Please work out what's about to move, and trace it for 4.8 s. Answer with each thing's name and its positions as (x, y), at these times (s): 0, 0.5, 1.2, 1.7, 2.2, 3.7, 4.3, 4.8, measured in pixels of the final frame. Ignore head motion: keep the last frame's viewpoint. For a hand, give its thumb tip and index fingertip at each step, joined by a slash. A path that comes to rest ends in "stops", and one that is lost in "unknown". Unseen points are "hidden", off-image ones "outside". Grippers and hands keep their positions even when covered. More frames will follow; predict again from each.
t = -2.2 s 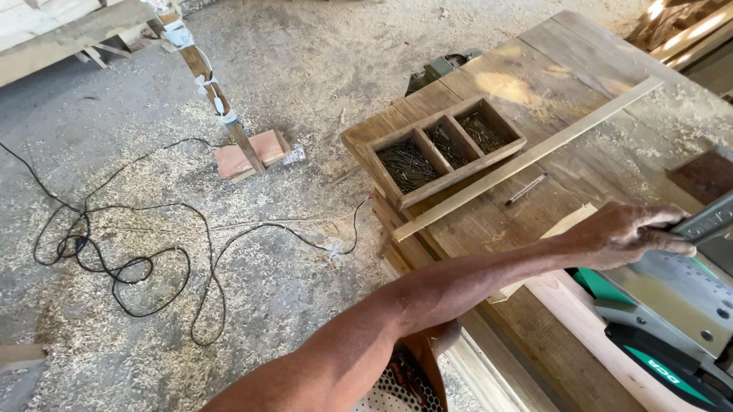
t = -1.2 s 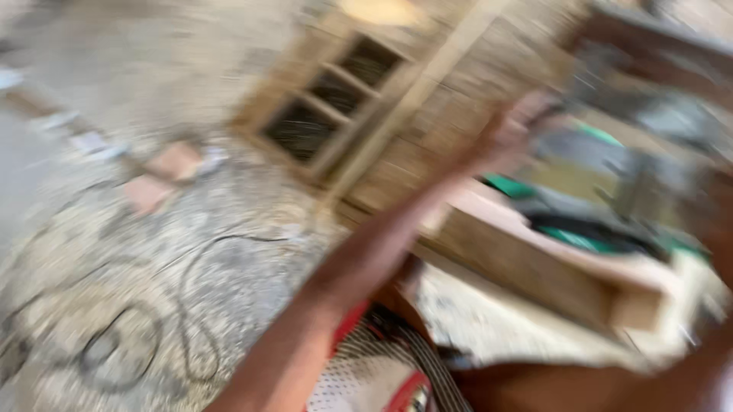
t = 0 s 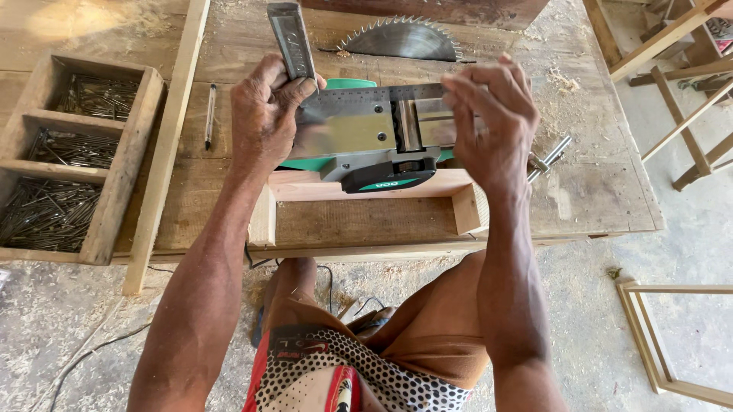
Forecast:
metal try square: (372, 94) (370, 93) (367, 94) (369, 94) (372, 94) (371, 88) (382, 110) (378, 134)
left hand: (312, 81)/(310, 74) (311, 81)/(309, 77) (311, 80)/(309, 76) (312, 80)/(309, 77) (314, 76)/(312, 74) (312, 72)/(311, 68) (306, 90)/(305, 86) (311, 119)/(308, 114)
right hand: (444, 95)/(440, 95) (404, 187)/(409, 162) (402, 183)/(412, 164) (400, 182)/(416, 163) (402, 184)/(409, 164) (400, 181)/(411, 162) (403, 177)/(417, 163) (402, 182)/(415, 167)

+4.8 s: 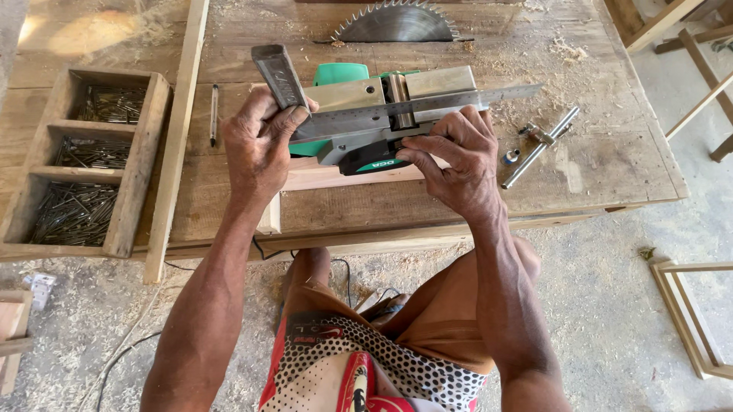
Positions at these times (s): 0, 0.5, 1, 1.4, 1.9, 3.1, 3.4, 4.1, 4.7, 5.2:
metal try square: (369, 114) (364, 117) (364, 116) (362, 115) (366, 114) (373, 109) (369, 112) (361, 77) (367, 76) (367, 74)
left hand: (304, 107)/(300, 102) (304, 111)/(302, 105) (303, 112)/(300, 106) (303, 112)/(300, 104) (301, 110)/(298, 104) (309, 106)/(306, 98) (306, 109)/(303, 101) (294, 64)/(297, 60) (305, 64)/(305, 57) (305, 64)/(305, 55)

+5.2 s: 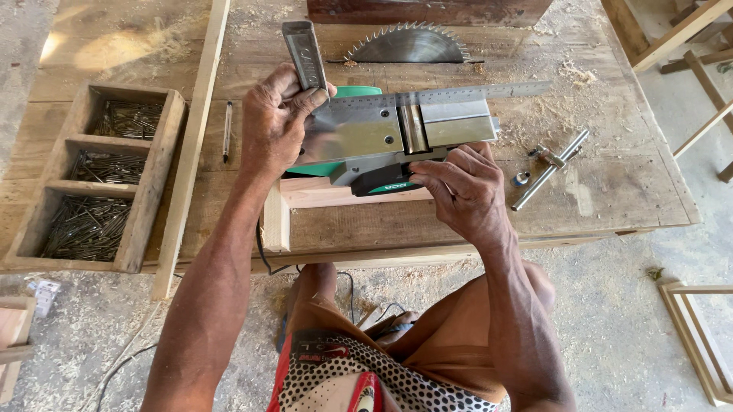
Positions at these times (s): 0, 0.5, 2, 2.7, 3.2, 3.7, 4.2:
right hand: (413, 178)/(417, 166) (414, 177)/(420, 166) (412, 172)/(421, 161) (412, 172)/(416, 160) (449, 80)/(446, 82) (451, 77)/(449, 88) (415, 177)/(420, 159)

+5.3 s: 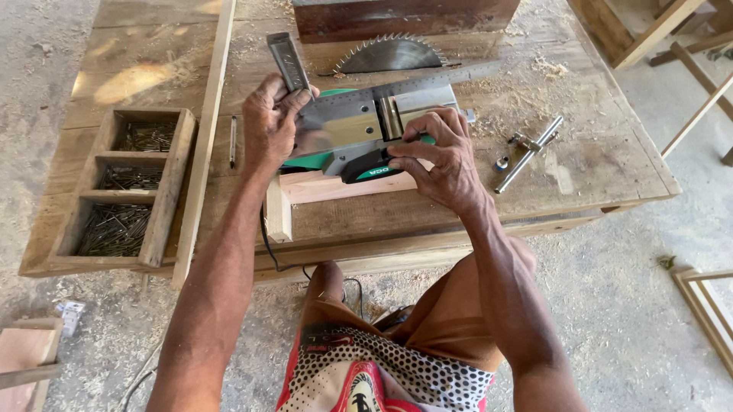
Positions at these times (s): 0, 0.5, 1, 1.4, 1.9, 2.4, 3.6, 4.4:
metal try square: (357, 96) (357, 96) (358, 98) (358, 99) (360, 131) (361, 136) (358, 135) (563, 145)
left hand: (308, 92)/(305, 89) (307, 92)/(305, 86) (309, 94)/(307, 88) (310, 95)/(308, 91) (309, 129)/(307, 124) (311, 137)/(310, 130) (311, 136)/(309, 132) (385, 102)/(384, 103)
right hand: (391, 168)/(392, 152) (387, 168)/(392, 149) (387, 169)/(393, 150) (390, 170)/(391, 150) (387, 170)/(391, 152) (388, 170)/(393, 155) (388, 169)/(390, 155) (563, 137)/(562, 94)

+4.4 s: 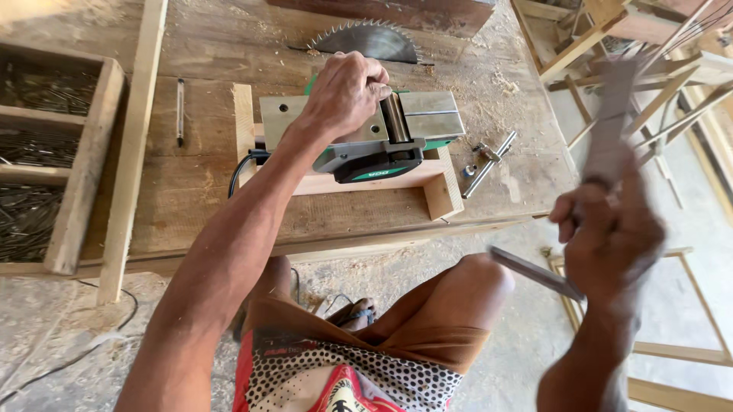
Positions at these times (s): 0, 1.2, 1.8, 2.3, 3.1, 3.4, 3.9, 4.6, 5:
metal try square: (596, 195) (489, 207) (491, 212) (568, 211) (343, 126) (355, 137) stops
left hand: (387, 88)/(385, 89) (391, 93)/(389, 93) (390, 93)/(387, 93) (382, 92)/(381, 92) (296, 124)/(295, 118) (286, 128)/(286, 118) (289, 132)/(288, 122) stops
right hand: (598, 186)/(608, 142) (483, 208)/(436, 157) (484, 208)/(441, 165) (689, 135)/(716, 89) (465, 122)/(451, 127) (413, 174)/(419, 170) (412, 162)/(419, 153) (436, 127)/(436, 121) (439, 124)/(437, 121)

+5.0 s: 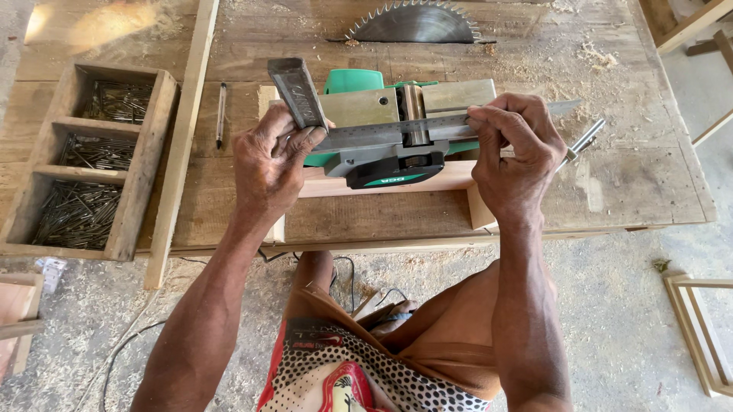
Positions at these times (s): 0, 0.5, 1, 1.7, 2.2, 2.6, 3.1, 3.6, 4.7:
metal try square: (384, 129) (385, 129) (383, 129) (383, 127) (383, 126) (375, 84) stops
left hand: (320, 130)/(318, 120) (320, 129)/(316, 119) (320, 129)/(316, 120) (321, 129)/(319, 119) (318, 119)/(316, 113) (308, 83)/(306, 74) stops
right hand: (476, 113)/(473, 109) (413, 171)/(419, 156) (405, 177)/(410, 154) (405, 175)/(409, 155) (408, 174)/(416, 155) (411, 171)/(418, 153) (409, 172)/(417, 153) (408, 175)/(408, 156) (407, 177)/(409, 158)

